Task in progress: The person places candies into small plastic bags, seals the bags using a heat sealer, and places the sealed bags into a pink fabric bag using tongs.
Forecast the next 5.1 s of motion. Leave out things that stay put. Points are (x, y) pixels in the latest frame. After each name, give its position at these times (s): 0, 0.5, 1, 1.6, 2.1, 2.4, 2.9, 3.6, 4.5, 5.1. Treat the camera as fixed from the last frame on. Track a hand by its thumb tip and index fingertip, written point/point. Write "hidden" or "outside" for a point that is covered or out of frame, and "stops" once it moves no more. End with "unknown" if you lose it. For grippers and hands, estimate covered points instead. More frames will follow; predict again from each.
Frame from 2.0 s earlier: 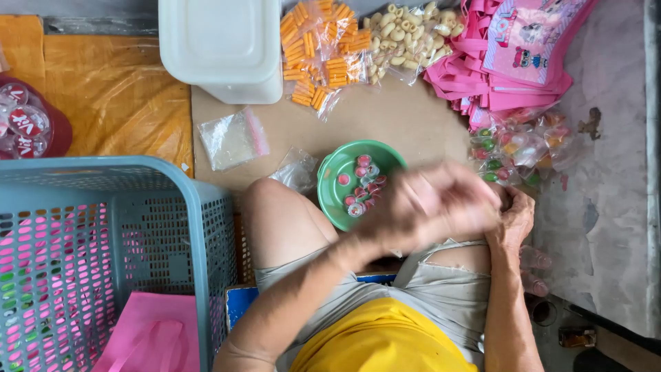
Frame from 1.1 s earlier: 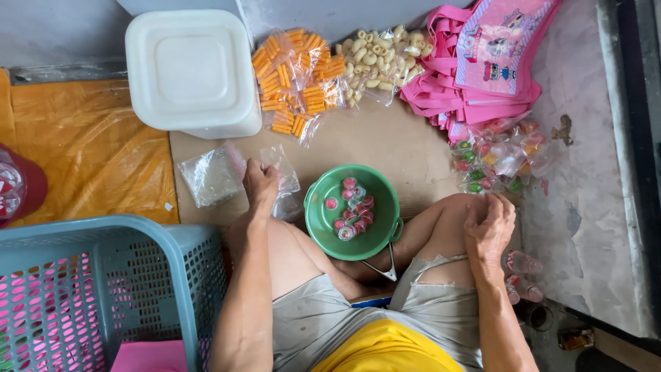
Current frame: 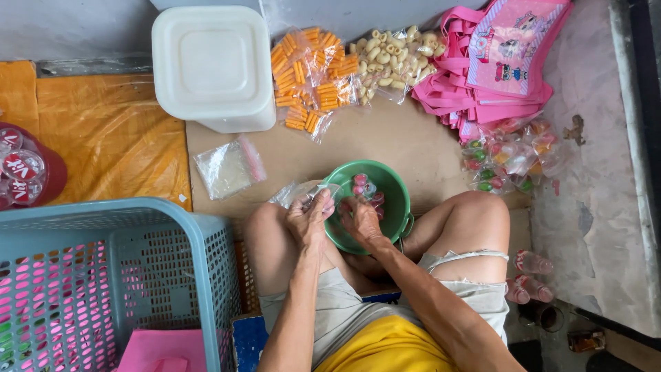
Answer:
small clear plastic bag: (316, 196) (332, 214) (338, 214) (314, 208) (320, 209) (329, 210) (318, 205) (326, 205) (337, 215) (346, 216)
pink jelly cup candy: hidden (362, 211) (351, 212) (326, 197) (328, 199) (334, 200) (325, 195) (332, 196) (340, 204) (336, 206)
pink jelly cup candy: hidden hidden hidden hidden (364, 205) (350, 215) (333, 207) hidden hidden hidden
pink jelly cup candy: hidden hidden hidden hidden hidden hidden hidden (365, 201) (352, 214) (351, 211)
left hand: (327, 187)/(319, 194) (340, 204)/(339, 208) (357, 217)/(340, 206) (334, 204)/(321, 195) (328, 201)/(325, 197) (338, 206)/(329, 199) (328, 198)/(324, 193) (337, 201)/(334, 196) (354, 208)/(348, 200) (356, 210)/(335, 198)
right hand: (342, 211)/(343, 205) (356, 215)/(364, 207) (357, 219)/(355, 210) (362, 220)/(360, 210) (365, 213)/(367, 196) (348, 219)/(348, 212) (368, 192)/(360, 189) (365, 208)/(371, 193) (354, 218)/(356, 213) (361, 216)/(358, 214)

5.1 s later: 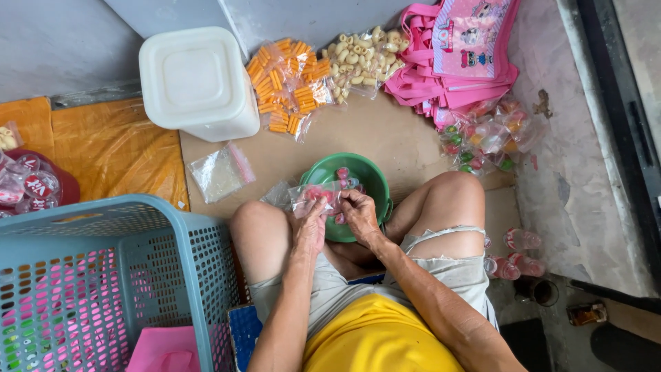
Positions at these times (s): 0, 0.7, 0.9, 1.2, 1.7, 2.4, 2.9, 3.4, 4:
small clear plastic bag: (316, 198) (337, 202) (351, 215) (343, 206) stops
left hand: (330, 194)/(312, 187) (315, 198)/(320, 193) (344, 207)/(342, 204) (335, 200)/(336, 202) (339, 201)/(339, 202) (345, 202)/(343, 203) (342, 201)/(343, 202) (343, 204)/(336, 197) (342, 203)/(329, 193)
right hand: (338, 201)/(334, 199) (355, 189)/(364, 180) (356, 192)/(364, 178) (357, 192)/(364, 182) (358, 191)/(365, 183) (346, 201)/(357, 189) (350, 198)/(359, 189) (348, 202)/(356, 193) (350, 198)/(355, 192)

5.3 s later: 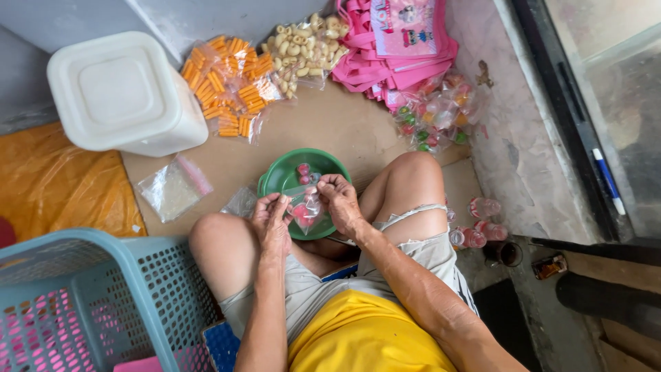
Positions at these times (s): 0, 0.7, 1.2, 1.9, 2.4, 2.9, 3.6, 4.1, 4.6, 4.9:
small clear plastic bag: (306, 208) (342, 160) (367, 128) (373, 124) (401, 128) (394, 138) stops
small clear plastic bag: (241, 203) (241, 203) (250, 199) (207, 175) (287, 199) (272, 209) (257, 207) (258, 207) (259, 210) (263, 209)
left hand: (285, 196)/(277, 194) (239, 196)/(235, 184) (234, 194)/(237, 182) (187, 184)/(186, 189) (295, 204)/(269, 201) (286, 201)/(271, 203) (272, 194)/(264, 202) (270, 193)/(263, 199) (277, 192)/(265, 194) (281, 194)/(268, 192)
right hand: (316, 181)/(317, 179) (474, 137)/(489, 134) (478, 211)/(486, 210) (345, 149)/(354, 128) (417, 133)/(427, 115) (305, 203)/(312, 196) (319, 209)/(324, 202) (311, 233)/(308, 229) (297, 215)/(305, 200) (295, 218)/(293, 203)

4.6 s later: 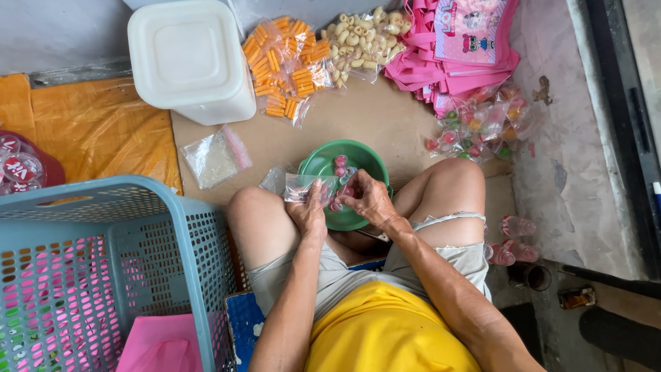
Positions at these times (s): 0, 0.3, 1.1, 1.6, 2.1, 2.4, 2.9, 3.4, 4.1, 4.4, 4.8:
small clear plastic bag: (309, 189) (312, 189) (307, 180) (301, 180) (300, 181) (303, 182) (308, 176) (299, 178) (314, 181) (320, 182) (324, 187)
pink jelly cup candy: (348, 192) (339, 193) (327, 183) (312, 180) (309, 179) (312, 181) (313, 176) (303, 177) (316, 179) (322, 180) hidden
pink jelly cup candy: hidden hidden hidden hidden hidden (344, 174) (331, 184) hidden hidden hidden hidden
left hand: (323, 176)/(310, 176) (326, 179)/(313, 175) (336, 179)/(316, 172) (325, 176)/(309, 174) (314, 176)/(309, 176) (312, 175)/(310, 175) (324, 175)/(316, 173) (314, 175)/(309, 176) (325, 178)/(320, 176) (334, 183)/(329, 178) (323, 183)/(317, 174)
right hand: (339, 201)/(348, 188) (335, 204)/(335, 190) (337, 189)/(337, 184) (328, 201)/(343, 197) (341, 205)/(348, 199) (341, 184)/(341, 170) (328, 190)/(327, 185) (346, 186)/(343, 179) (332, 194)/(336, 181) (341, 193)/(343, 182) (344, 192)/(341, 188)

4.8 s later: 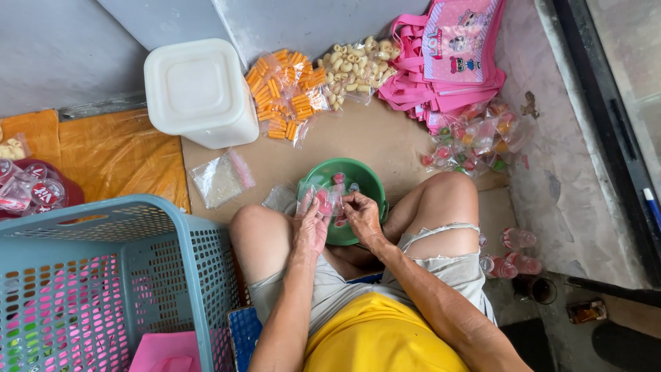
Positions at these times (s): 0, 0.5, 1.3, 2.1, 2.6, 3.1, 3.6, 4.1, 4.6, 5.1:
small clear plastic bag: (319, 200) (320, 202) (335, 200) (340, 214) (343, 213) (343, 216) (347, 219) (343, 215) (343, 214) (345, 224)
left hand: (318, 197)/(312, 189) (328, 198)/(317, 191) (318, 198)/(313, 190) (335, 200)/(335, 202) (331, 201)/(332, 205) (333, 203)/(335, 207) (334, 205)/(336, 210) (343, 203)/(338, 202) (333, 202)/(332, 203) (341, 204)/(340, 206)
right hand: (339, 206)/(336, 201) (339, 209)/(327, 208) (347, 197)/(346, 195) (345, 208)/(349, 194) (349, 195)/(348, 197) (346, 201)/(349, 193) (351, 199)/(355, 190) (344, 203)/(350, 194) (346, 201)/(353, 192) (347, 206)/(352, 195)

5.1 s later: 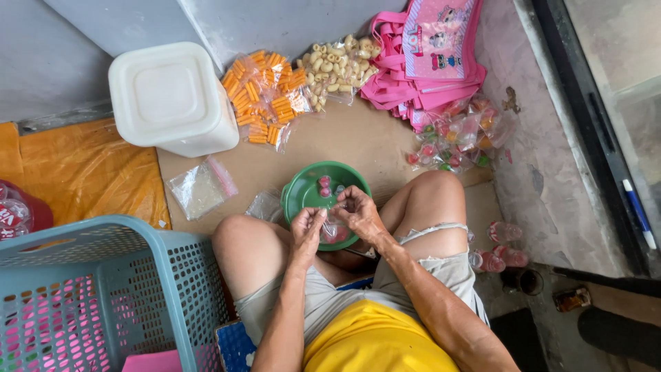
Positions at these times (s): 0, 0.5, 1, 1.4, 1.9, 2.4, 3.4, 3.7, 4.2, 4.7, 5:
small clear plastic bag: (333, 226) (328, 223) (328, 216) (367, 180) (448, 157) stops
small clear plastic bag: hidden (266, 202) (266, 202) (266, 202) (266, 202) (268, 196) (248, 175) (293, 203) (297, 215) (287, 210) (296, 205)
left hand: (326, 209)/(326, 211) (320, 204)/(326, 211) (308, 198)/(317, 203) (295, 182)/(306, 183) (264, 212)/(254, 202) (260, 194)/(260, 188) (242, 164)/(233, 157) (279, 186)/(268, 183) (316, 217)/(307, 210) (302, 207)/(298, 214) (315, 208)/(307, 211)
right hand: (333, 210)/(337, 198) (340, 208)/(348, 197) (352, 188)/(354, 189) (380, 174)/(379, 176) (452, 198)/(475, 186) (449, 196)/(471, 186) (386, 194)/(396, 175) (318, 204)/(321, 192) (330, 207)/(337, 186) (337, 202)/(341, 196) (310, 216)/(321, 199)

